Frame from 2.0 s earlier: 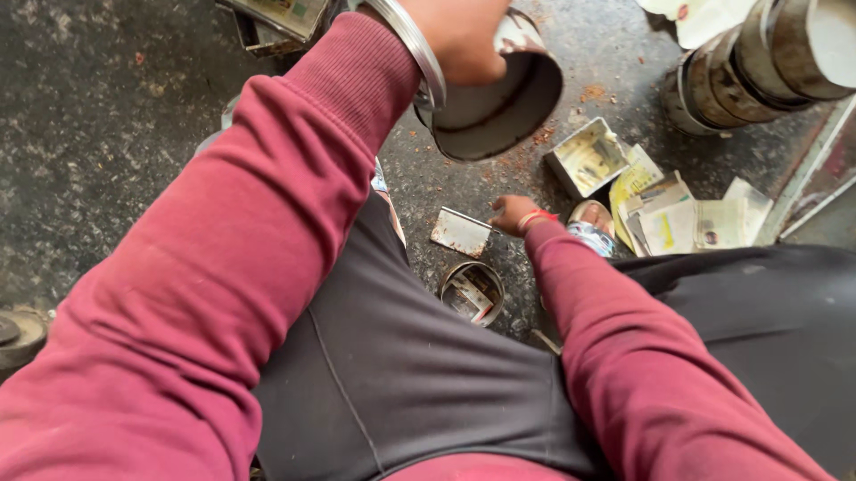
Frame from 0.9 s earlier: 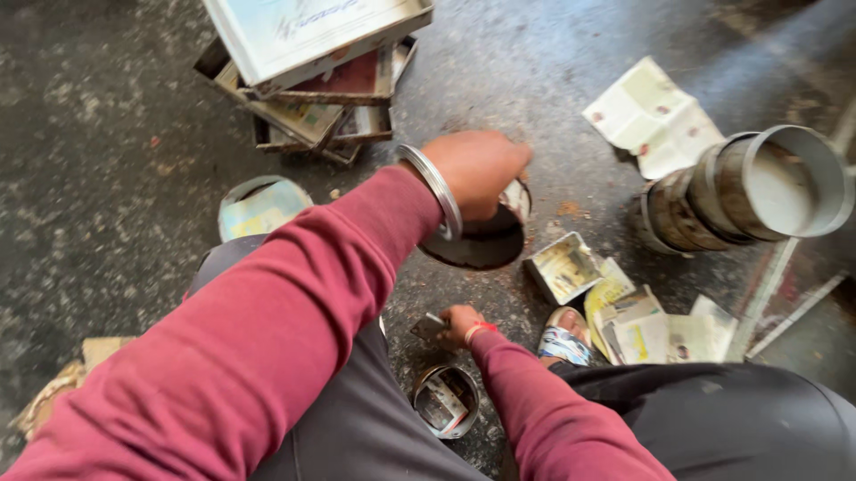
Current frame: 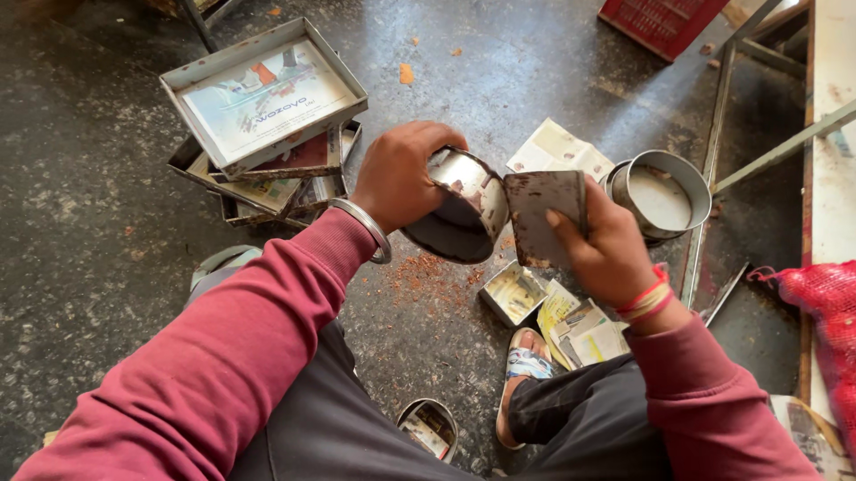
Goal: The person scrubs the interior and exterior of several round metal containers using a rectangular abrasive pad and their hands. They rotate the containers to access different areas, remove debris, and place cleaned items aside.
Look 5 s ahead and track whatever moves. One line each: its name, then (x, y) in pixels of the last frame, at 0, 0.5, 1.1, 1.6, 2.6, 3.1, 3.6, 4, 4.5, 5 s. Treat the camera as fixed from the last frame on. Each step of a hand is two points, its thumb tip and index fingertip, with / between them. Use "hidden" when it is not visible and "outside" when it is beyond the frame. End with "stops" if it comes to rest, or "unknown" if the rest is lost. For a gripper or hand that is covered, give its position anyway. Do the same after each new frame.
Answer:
round metal cake tin: (457, 206) (453, 203) (450, 242) (447, 250) (435, 268) (442, 271) (445, 242) (450, 244) (442, 252) (429, 208)
rectangular metal scraper: (544, 218) (538, 210) (526, 217) (518, 223) (499, 251) (487, 274) (508, 230) (515, 229) (494, 229) (512, 260)
left hand: (458, 178)/(458, 147) (454, 182)/(458, 152) (455, 208)/(504, 113) (476, 223)/(520, 130) (463, 225)/(523, 134) (479, 220)/(535, 127) (472, 207)/(493, 96) (476, 200)/(485, 86) (483, 227)/(499, 116) (407, 177)/(450, 114)
right hand: (557, 211)/(561, 176) (538, 201)/(550, 165) (514, 213)/(527, 176) (497, 228)/(512, 187) (484, 252)/(485, 215) (488, 292)/(485, 235) (491, 231)/(513, 193) (500, 221)/(511, 191) (474, 227)/(494, 193) (506, 274)/(518, 230)

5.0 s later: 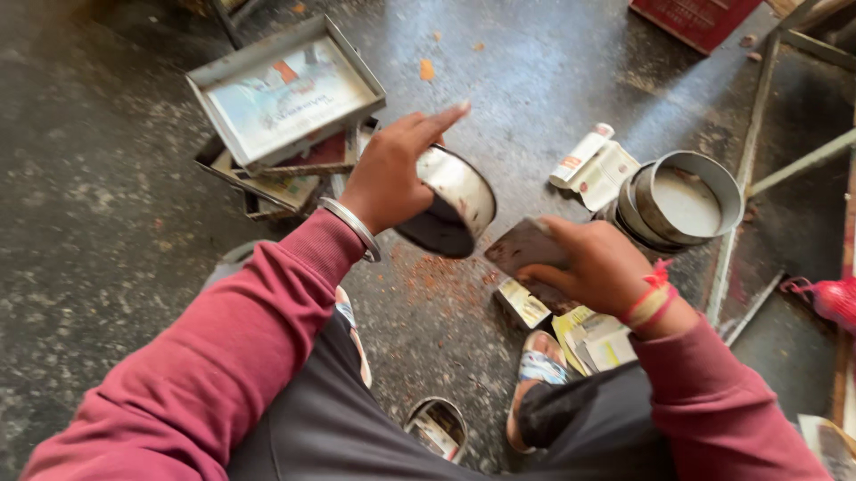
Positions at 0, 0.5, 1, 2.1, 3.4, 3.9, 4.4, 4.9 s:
round metal cake tin: (445, 203) (473, 215) (479, 167) (486, 178) (504, 189) (514, 190) (508, 194) (524, 157)
rectangular metal scraper: (531, 257) (552, 212) (627, 174) (538, 225) (504, 176) (513, 175) (497, 198) (504, 151)
left hand: (424, 172)/(467, 108) (465, 180)/(488, 157) (438, 139)/(454, 109) (471, 130)/(492, 102) (475, 187)/(490, 135) (487, 189)/(489, 128) (476, 175)/(491, 114) (480, 89)/(508, 95)
right hand: (525, 271)/(538, 226) (537, 209)/(559, 180) (621, 154)/(636, 146) (524, 234)/(530, 205) (513, 159)/(528, 149) (526, 161)/(547, 152) (504, 166)/(520, 144) (509, 125)/(532, 109)

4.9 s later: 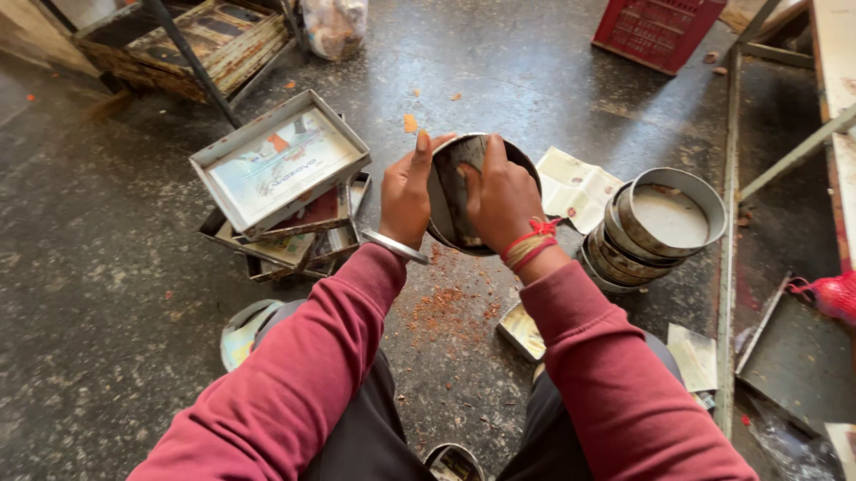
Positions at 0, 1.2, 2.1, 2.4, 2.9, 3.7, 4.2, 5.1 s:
round metal cake tin: (479, 194) (476, 198) (470, 203) (473, 195) (460, 214) (445, 242) (462, 218) (439, 205)
rectangular metal scraper: (461, 190) (463, 192) (451, 192) (461, 190) (438, 204) (427, 227) (472, 216) (530, 230)
left hand: (426, 138)/(457, 139) (446, 155)/(455, 159) (393, 124)/(451, 133) (386, 127)/(442, 118) (400, 119)/(452, 120) (414, 131)/(448, 162) (409, 136)/(444, 149) (413, 219)/(422, 122)
right hand: (462, 166)/(481, 149) (464, 171)/(478, 159) (442, 184)/(456, 169) (452, 166)/(468, 161) (435, 193)/(453, 185) (424, 214)/(442, 206) (443, 195)/(454, 194) (523, 188)/(542, 198)

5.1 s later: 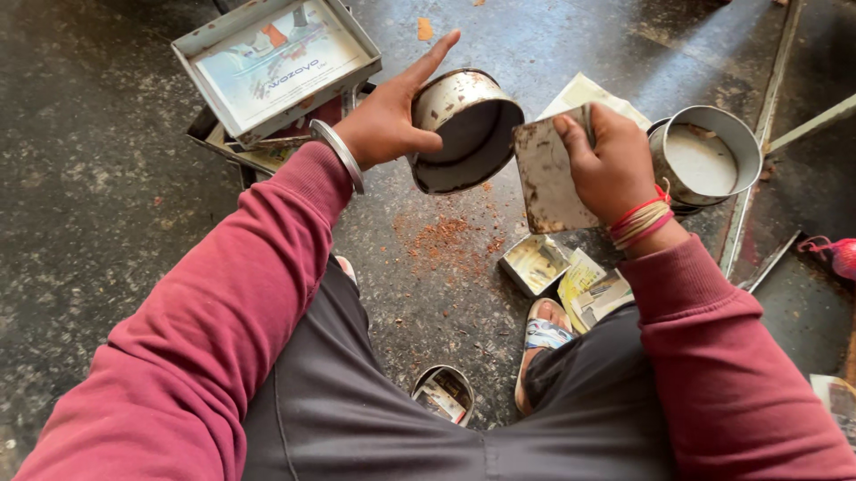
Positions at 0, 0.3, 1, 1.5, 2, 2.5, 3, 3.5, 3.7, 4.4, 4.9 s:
round metal cake tin: (464, 131) (462, 112) (454, 122) (426, 125) (457, 172) (447, 173) (448, 161) (524, 158) (520, 165) (517, 152) (513, 131)
rectangular metal scraper: (555, 171) (562, 165) (602, 92) (482, 285) (443, 349) stops
small wad of paper: hidden hidden hidden hidden hidden hidden (529, 158) (528, 151) (527, 148) (524, 128) (505, 135)
left hand: (433, 145)/(456, 26) (436, 146)/(474, 47) (457, 132)/(516, 103) (425, 104)/(417, 81) (454, 129)/(446, 51) (454, 149)/(453, 64) (445, 132)/(417, 79) (507, 123)/(487, 61) (512, 124)/(482, 44) (502, 114)/(471, 22) (496, 113)/outside
right hand: (561, 120)/(579, 134) (579, 131)/(565, 129) (595, 85)/(596, 76) (481, 268)/(482, 266) (482, 252)/(491, 247) (503, 265)/(514, 244) (519, 144)/(529, 163) (533, 173)/(508, 135) (526, 206)/(498, 171) (545, 156)/(524, 135) (518, 151)/(504, 133)

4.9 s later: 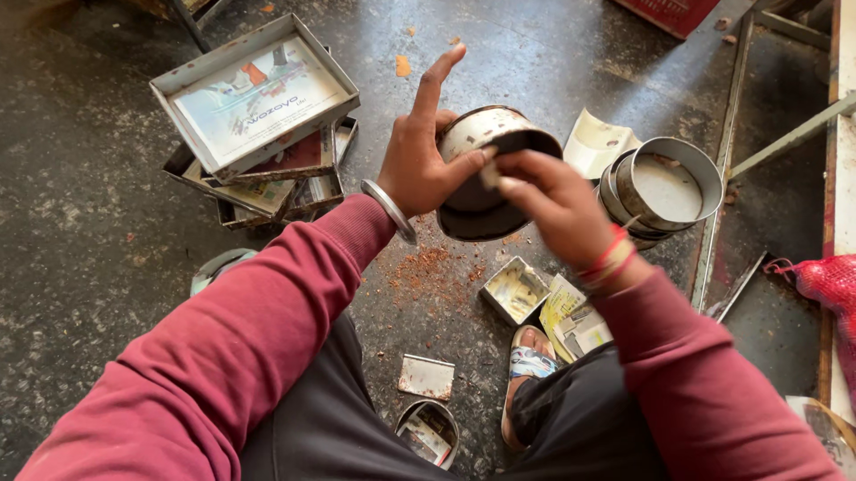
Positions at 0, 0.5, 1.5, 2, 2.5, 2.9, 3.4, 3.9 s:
round metal cake tin: (498, 171) (491, 161) (492, 155) (477, 171) (451, 185) (462, 200) (494, 181) (493, 178)
small wad of paper: (490, 174) hidden hidden hidden hidden hidden hidden (475, 231)
left hand: (481, 154)/(446, 55) (455, 140)/(424, 41) (463, 155)/(435, 47) (472, 172)/(470, 62) (438, 145)/(405, 55) (460, 165)/(459, 148) (493, 161)/(482, 140) (482, 155)/(469, 135)
right hand: (502, 188)/(488, 172) (444, 251)/(466, 229) (437, 239)/(439, 198) (459, 245)/(465, 214) (434, 248)/(420, 227) (413, 268)/(424, 238) (430, 237)/(442, 191) (475, 260)/(481, 240)

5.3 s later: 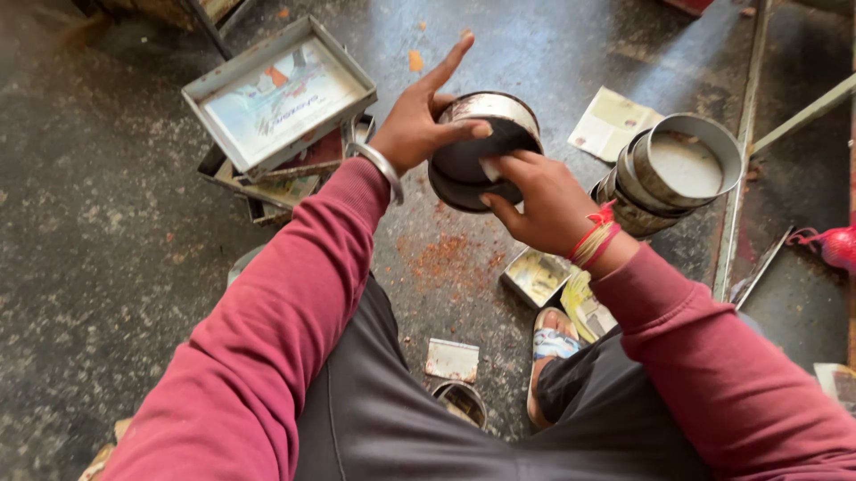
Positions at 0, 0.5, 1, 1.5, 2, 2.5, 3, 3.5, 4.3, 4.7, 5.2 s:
round metal cake tin: (484, 151) (489, 159) (473, 156) (475, 158) (489, 150) (467, 160) (479, 152) (470, 159) (504, 136) (458, 202) (452, 216)
small wad of paper: (491, 168) (473, 176) (457, 183) (462, 197) (466, 209) (470, 222) hidden hidden hidden hidden hidden
left hand: (485, 138)/(461, 34) (486, 140)/(465, 30) (492, 130)/(447, 31) (461, 108)/(447, 53) (464, 140)/(464, 92) (459, 158)/(465, 110) (486, 148)/(481, 110) (472, 145)/(464, 114) (478, 109)/(487, 96) (459, 168)/(465, 170) (457, 189)/(468, 169)
right hand: (480, 207)/(482, 171) (451, 221)/(458, 209) (452, 223)/(454, 181) (461, 230)/(457, 222) (450, 225)/(436, 191) (456, 237)/(479, 221) (448, 221)/(440, 207) (453, 227)/(439, 200) (451, 187)/(450, 171) (428, 272)/(426, 246) (443, 279)/(452, 282)

